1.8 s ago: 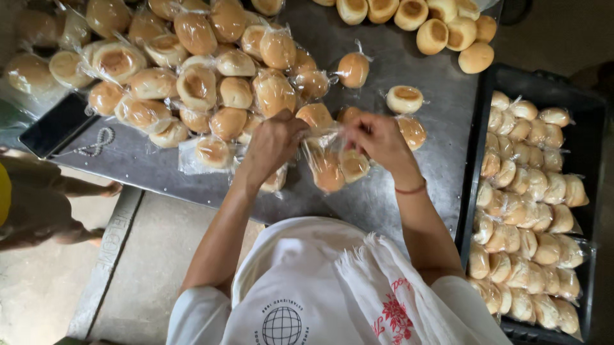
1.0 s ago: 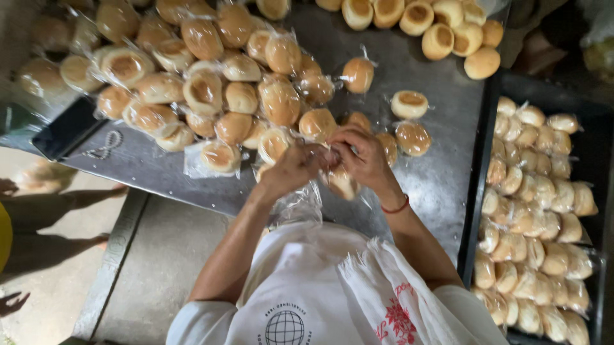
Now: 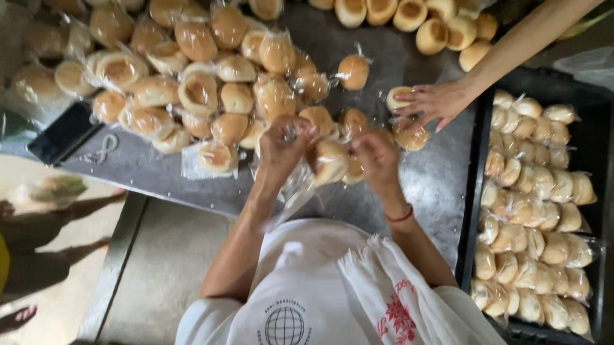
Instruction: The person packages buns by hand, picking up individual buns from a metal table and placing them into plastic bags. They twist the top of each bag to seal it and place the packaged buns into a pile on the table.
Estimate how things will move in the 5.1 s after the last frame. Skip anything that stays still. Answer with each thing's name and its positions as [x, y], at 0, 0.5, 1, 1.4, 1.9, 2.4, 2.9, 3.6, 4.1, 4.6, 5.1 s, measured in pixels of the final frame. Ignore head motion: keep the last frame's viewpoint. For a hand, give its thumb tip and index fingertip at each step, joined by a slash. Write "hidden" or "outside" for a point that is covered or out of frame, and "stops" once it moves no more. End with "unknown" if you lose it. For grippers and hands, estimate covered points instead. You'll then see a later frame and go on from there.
bun in clear plastic bag: [329, 161] [395, 90] [395, 90] [395, 90] [395, 90] [395, 90] [395, 90] [395, 90] hidden hidden hidden
round golden bun: [432, 37] [432, 37] [432, 37] [432, 37] [432, 37] [451, 49] [402, 98] [347, 151] [342, 160] [340, 153] [337, 179]
bunch of clear plastic bags: [293, 192] [318, 164] [334, 163] [337, 163] [333, 164] [339, 128] [332, 138] [332, 170] [325, 175] [318, 179] [312, 184]
left hand: [316, 134]/[309, 128] [328, 133]/[316, 116] [335, 141]/[332, 147] [343, 143]/[338, 124] [345, 134]/[344, 134] [330, 123]/[325, 113] [338, 131]/[338, 110] [337, 167]/[344, 129] [335, 172]/[347, 144] [334, 181]/[354, 141] [328, 152]/[329, 137]
right hand: [355, 141]/[353, 142] [339, 146]/[338, 143] [368, 132]/[375, 131] [377, 123]/[384, 123] [369, 120]/[386, 107] [419, 59]/[448, 35] [428, 96]/[420, 81] [343, 174]/[354, 134] [345, 180]/[344, 154] [346, 170]/[344, 151] [356, 155]/[351, 157]

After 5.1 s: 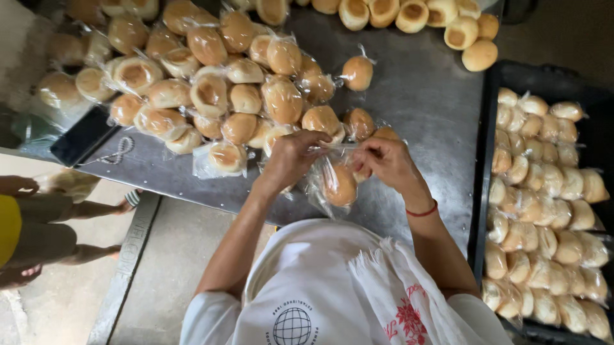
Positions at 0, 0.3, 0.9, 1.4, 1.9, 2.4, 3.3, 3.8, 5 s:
round golden bun: [339, 184] [372, 147] [353, 184] [340, 169] [336, 163] [354, 103] stops
round golden bun: [353, 11] [353, 11] [353, 11] [353, 11] [353, 11] [353, 11] [353, 11] [363, 34] [344, 153]
bunch of clear plastic bags: [312, 187] [321, 193] [307, 205] [322, 201] [303, 196] [346, 164] [322, 151] [316, 125] [346, 187]
left hand: [328, 155]/[328, 141] [337, 161]/[337, 156] [341, 172]/[344, 172] [336, 150]/[339, 147] [327, 140]/[323, 136] [342, 157]/[342, 131] [324, 144]/[315, 128] [308, 138]/[313, 124] [344, 189]/[370, 156]
right hand: [356, 158]/[351, 160] [372, 162]/[374, 151] [350, 158]/[347, 156] [340, 160]/[336, 147] [355, 152]/[353, 155] [366, 148]/[362, 155] [355, 95]/[363, 78] [373, 28]/[370, 27] [341, 174]/[344, 154]

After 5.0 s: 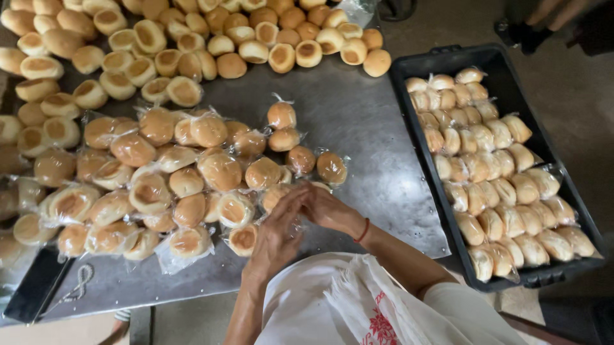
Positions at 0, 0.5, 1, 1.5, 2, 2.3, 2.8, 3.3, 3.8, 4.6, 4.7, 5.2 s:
round golden bun: [278, 198] [284, 205] [281, 179] [290, 218] [279, 204] [293, 160] [294, 169] stops
smooth pale golden bun: [377, 63] [377, 63] [377, 63] [377, 63] [377, 63] [377, 63] [377, 63] [377, 63] [377, 63] [381, 60] [382, 61] [340, 130]
bunch of clear plastic bags: [293, 230] [280, 241] [269, 250] [266, 244] [262, 239] [265, 216] [283, 207] [273, 246] [293, 236] [268, 233] [271, 229] [281, 223]
left hand: [294, 231]/[300, 193] [273, 202]/[272, 194] [273, 205]/[278, 201] [278, 208]/[278, 197] [262, 190]/[260, 188] [251, 192]/[235, 174] [261, 204]/[258, 187] [270, 207]/[275, 200] [290, 207]/[289, 199] [257, 211]/[257, 206] [256, 204]/[257, 199] [264, 186]/[267, 183]
right hand: [292, 211]/[286, 193] [305, 190]/[305, 189] [289, 216]/[285, 213] [294, 193]/[288, 191] [291, 193]/[291, 190] [295, 180]/[291, 173] [315, 156]/[314, 161] [351, 122]/[349, 131] [343, 129]/[348, 142] [374, 54]/[390, 49] [365, 46]/[382, 38] [327, 135]/[342, 114]

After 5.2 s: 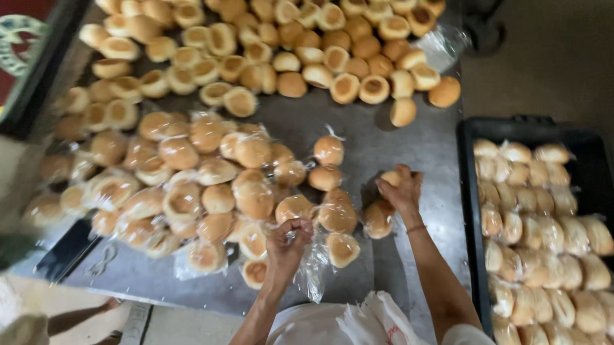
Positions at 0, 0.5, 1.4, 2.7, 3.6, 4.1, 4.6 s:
smooth pale golden bun: [391, 180] [336, 236] [338, 216] [329, 229] [335, 240] [339, 246] [336, 231]
bunch of clear plastic bags: [311, 270] [313, 280] [321, 276] [292, 295] [291, 291] [308, 293] [306, 290]
left hand: [303, 226]/[307, 224] [312, 233]/[309, 231] [309, 236]/[307, 229] [300, 263]/[292, 237] [284, 244]/[288, 243] [307, 261]/[300, 245] [298, 250]/[296, 241]
right hand: [376, 182]/[397, 164] [324, 237]/[323, 221] [350, 231]/[344, 204] [326, 249]/[320, 238] [298, 259]/[298, 256] [311, 237]/[305, 237] [300, 251]/[295, 248]

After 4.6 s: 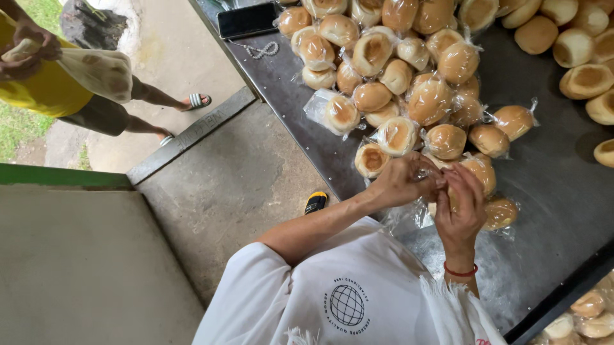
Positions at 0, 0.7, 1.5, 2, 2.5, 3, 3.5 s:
smooth pale golden bun: [443, 199] outside stops
pale bun with browned base: [605, 153] [605, 153] [605, 153] [605, 153] [605, 153] outside [596, 200]
bunch of clear plastic bags: [408, 216] [419, 194] [426, 191] [411, 182] [432, 207] [428, 195] [418, 191]
left hand: [441, 183]/[437, 175] [454, 162]/[447, 138] [446, 164]/[444, 160] [420, 151]/[422, 154] [440, 172]/[441, 169] [440, 171]/[459, 171] [442, 166]/[452, 161]
right hand: [442, 185]/[443, 179] [439, 189]/[444, 178] [461, 185]/[456, 180] [499, 188]/[488, 192] [453, 179]/[461, 176] outside [595, 202]/[611, 191]

